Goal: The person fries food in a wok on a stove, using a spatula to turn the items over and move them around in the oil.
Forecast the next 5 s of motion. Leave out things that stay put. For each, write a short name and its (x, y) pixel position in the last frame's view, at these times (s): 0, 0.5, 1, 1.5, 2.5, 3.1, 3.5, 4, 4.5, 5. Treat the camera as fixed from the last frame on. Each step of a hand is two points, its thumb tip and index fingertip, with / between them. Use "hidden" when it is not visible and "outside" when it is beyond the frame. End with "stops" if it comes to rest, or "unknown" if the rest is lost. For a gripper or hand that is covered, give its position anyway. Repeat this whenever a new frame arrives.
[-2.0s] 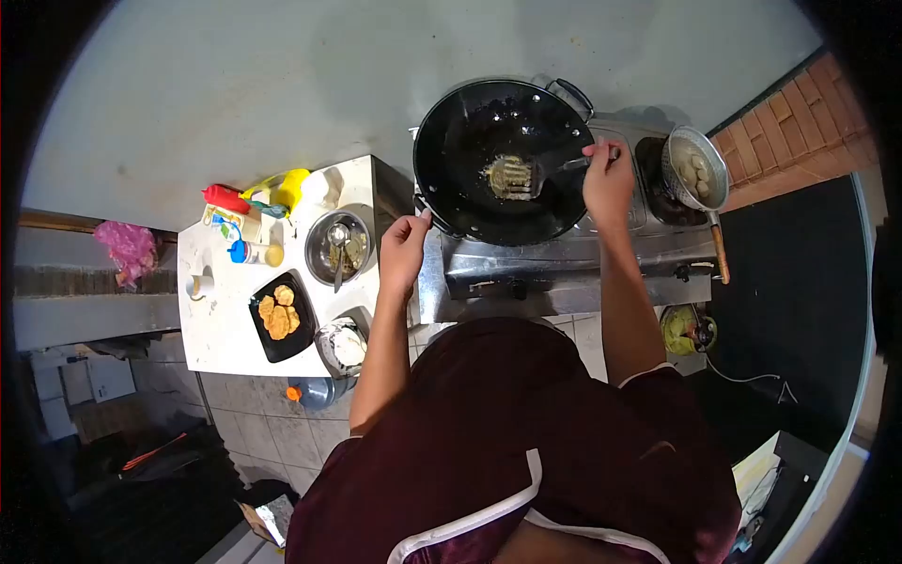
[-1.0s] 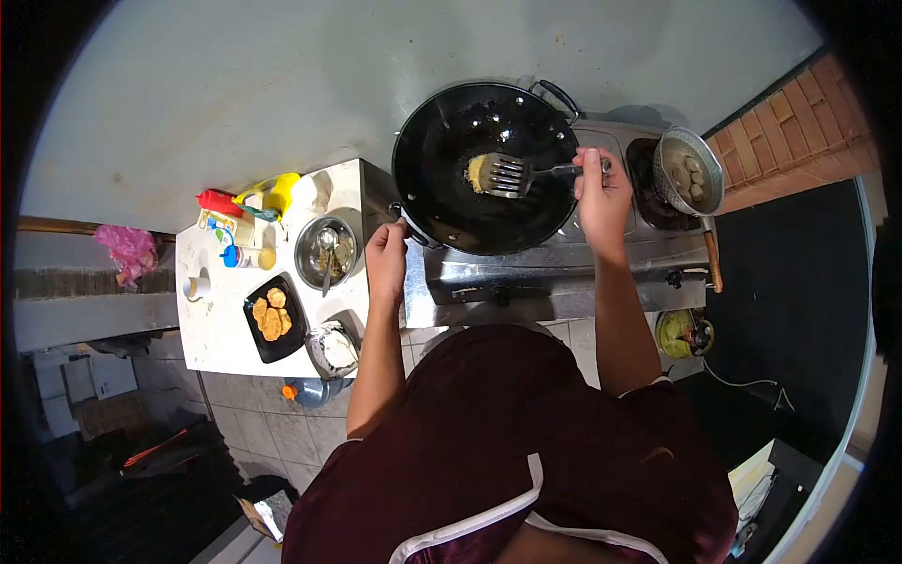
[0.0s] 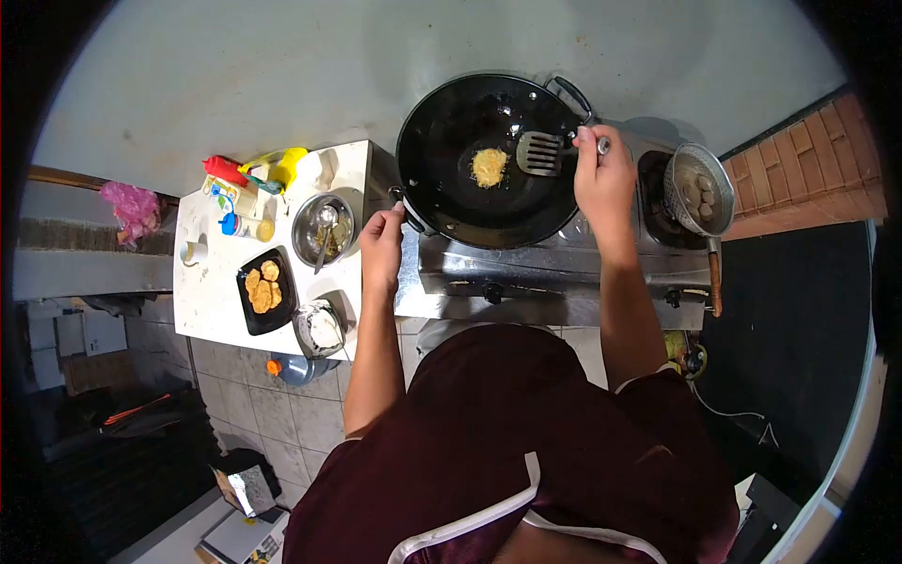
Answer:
slotted metal spatula: (562, 152) (536, 153) (517, 148) (527, 171) (546, 160) (533, 168) (518, 166) (536, 157) (534, 169) (521, 166)
left hand: (398, 207)/(404, 226) (400, 206)/(407, 223) (377, 208)/(390, 231) (388, 211)/(396, 234) (397, 205)/(404, 229) stops
right hand: (582, 132)/(590, 133) (566, 123)/(568, 133) (560, 129)/(558, 133) (579, 142)/(575, 147) (608, 147)/(597, 151) (591, 147)/(585, 154) (573, 142)/(565, 151) (602, 144)/(592, 150) (591, 144)/(584, 153) (579, 141)/(571, 148)

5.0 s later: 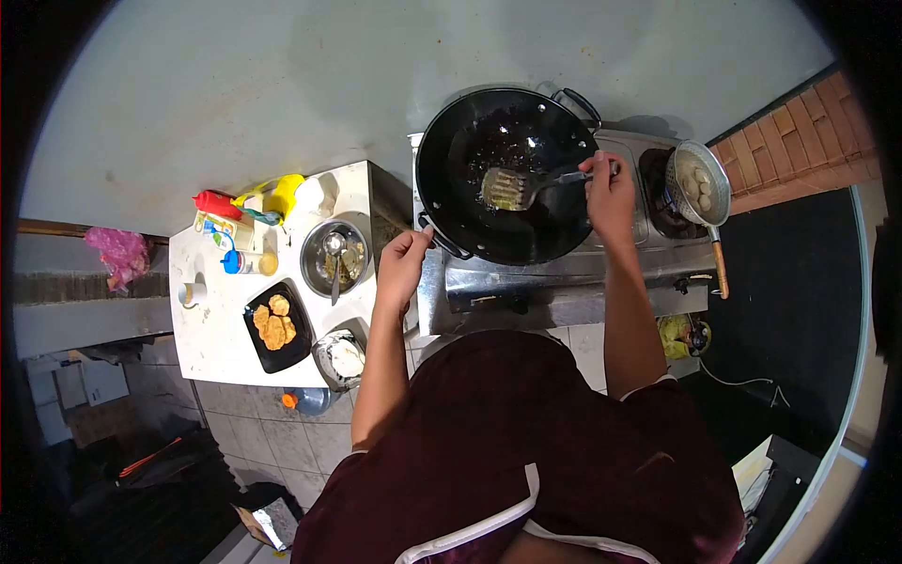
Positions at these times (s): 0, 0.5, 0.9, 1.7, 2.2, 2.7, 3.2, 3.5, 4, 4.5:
slotted metal spatula: (545, 182) (549, 177) (549, 185) (551, 181) (557, 188) (547, 185) (568, 171) (584, 175) (573, 172) (562, 174)
right hand: (600, 155)/(591, 162) (606, 156)/(597, 162) (596, 159)/(588, 164) (606, 162)/(598, 169) (607, 161)/(601, 166) (598, 161)/(594, 166) (628, 159)/(617, 163) (632, 162)/(626, 165) (594, 143)/(597, 145) (611, 146)/(605, 152)

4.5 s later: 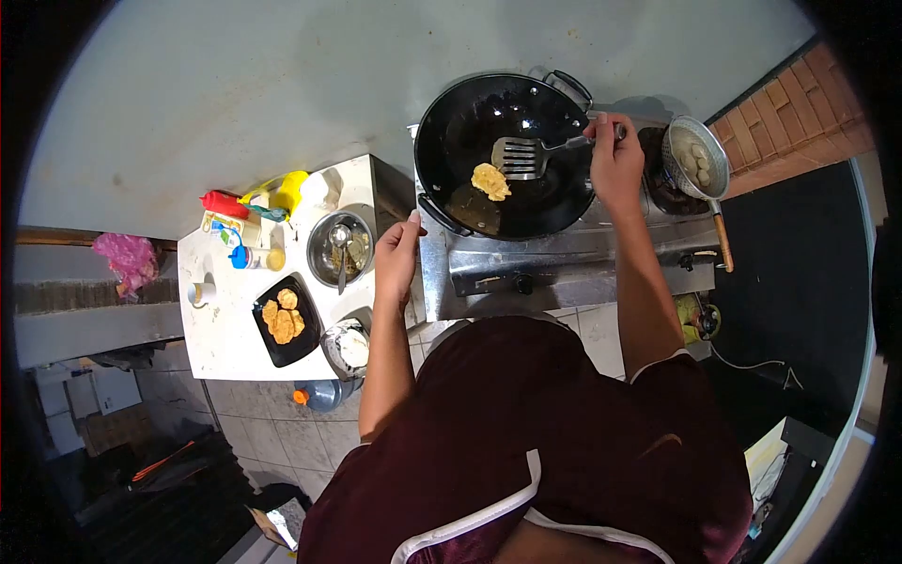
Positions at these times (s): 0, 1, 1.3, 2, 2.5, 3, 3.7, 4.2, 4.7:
golden fritter: (490, 182) (507, 163) (516, 162) (515, 163) (503, 166) (504, 170) (504, 162) (515, 163) (504, 165)
right hand: (600, 118)/(595, 125) (591, 130)/(587, 134) (598, 129)/(592, 136) (609, 136)/(602, 142) (597, 138)/(588, 145) (595, 141)/(587, 149) (589, 138)/(583, 145) (596, 133)/(592, 139) (588, 138)/(584, 142)

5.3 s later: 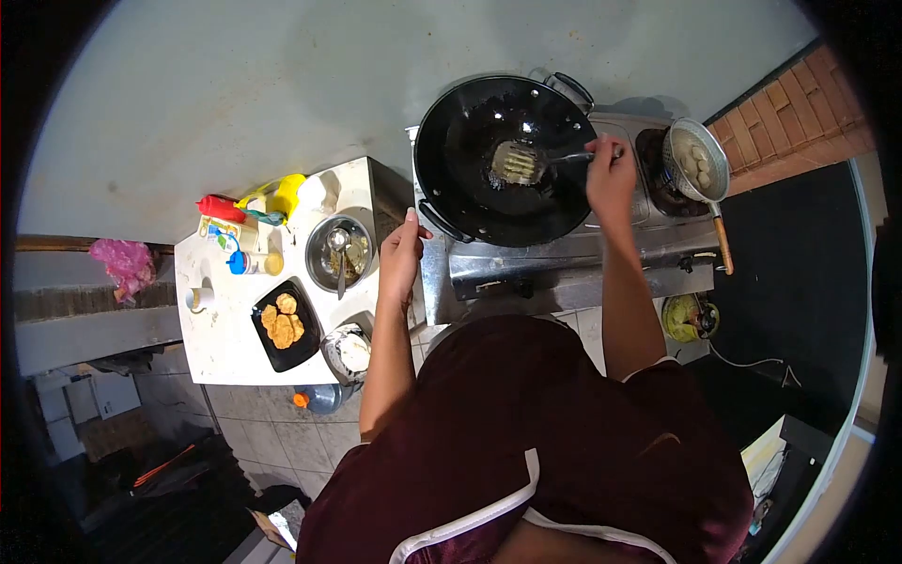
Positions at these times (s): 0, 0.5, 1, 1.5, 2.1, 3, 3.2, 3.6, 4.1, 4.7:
golden fritter: (516, 165) (508, 174) (507, 174) (518, 173) (503, 170) (501, 176) (497, 175) (485, 170) (497, 174) (516, 166)
left hand: (410, 210)/(430, 239) (423, 214)/(439, 241) (430, 217)/(441, 243) (426, 218)/(437, 242) (427, 215)/(438, 242) (418, 208)/(431, 235) (410, 208)/(426, 234) stops
right hand: (600, 138)/(596, 141) (597, 135)/(594, 138) (598, 135)/(595, 139) (600, 131)/(598, 134) (595, 131)/(592, 134) (587, 121)/(590, 124) (594, 126)/(596, 128) (595, 128)/(592, 130) (591, 129)/(586, 133) (601, 134)/(601, 138)

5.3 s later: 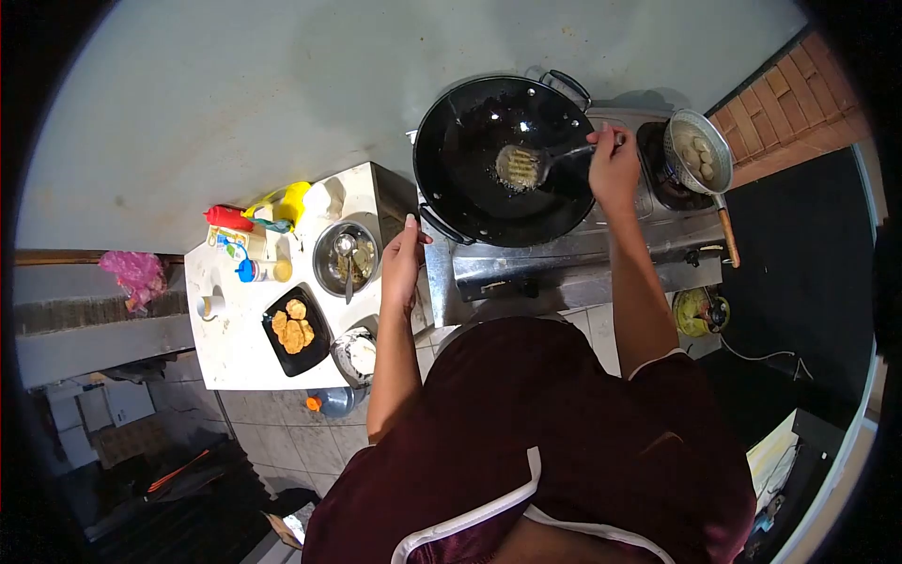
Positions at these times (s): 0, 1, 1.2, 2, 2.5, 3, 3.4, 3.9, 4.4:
slotted metal spatula: (558, 158) (543, 158) (555, 152) (556, 153) (549, 156) (566, 140) (552, 147) (536, 141) (539, 159)
golden fritter: (520, 168) (504, 165) (517, 162) (518, 166) (504, 168) (503, 165) (482, 174) (492, 176) (502, 169)
left hand: (410, 218)/(430, 242) (417, 216)/(436, 242) (419, 215)/(436, 241) (433, 219)/(441, 242) (431, 221)/(439, 245) (429, 221)/(438, 245) (413, 215)/(430, 242) (395, 215)/(423, 242) (403, 212)/(431, 240)
right hand: (606, 128)/(604, 131) (586, 130)/(585, 133) (595, 124)/(594, 129) (591, 121)/(592, 127) (592, 125)/(590, 130) (590, 118)/(592, 121) (601, 121)/(599, 124) (586, 115)/(583, 119) (587, 126)/(585, 131)

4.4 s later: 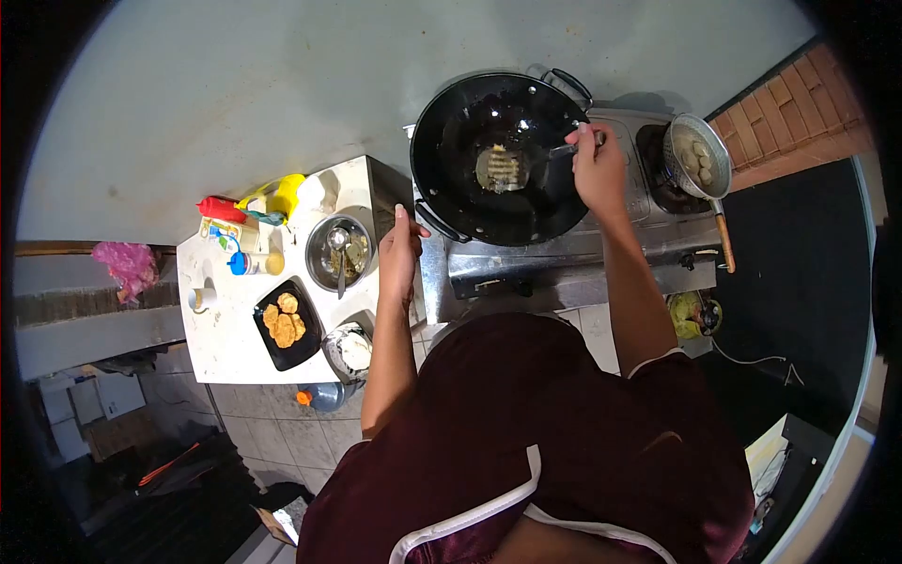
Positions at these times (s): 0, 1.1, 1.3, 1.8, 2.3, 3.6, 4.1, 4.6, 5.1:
slotted metal spatula: (538, 158) (546, 157) (555, 153) (558, 158) (550, 157) (557, 149) (573, 136) (555, 154) (555, 155)
left hand: (399, 208)/(426, 237) (403, 206)/(430, 238) (402, 206)/(428, 237) (403, 208)/(430, 237) (406, 205)/(432, 236) (423, 213)/(432, 238) (423, 213)/(431, 240) (420, 215)/(430, 242) (417, 221)/(429, 245)
right hand: (588, 126)/(586, 131) (591, 125)/(590, 128) (600, 123)/(598, 126) (603, 121)/(602, 125) (594, 122)/(592, 124) (601, 116)/(598, 122) (608, 112)/(608, 115) (595, 127)/(594, 131) (592, 124)/(592, 128)

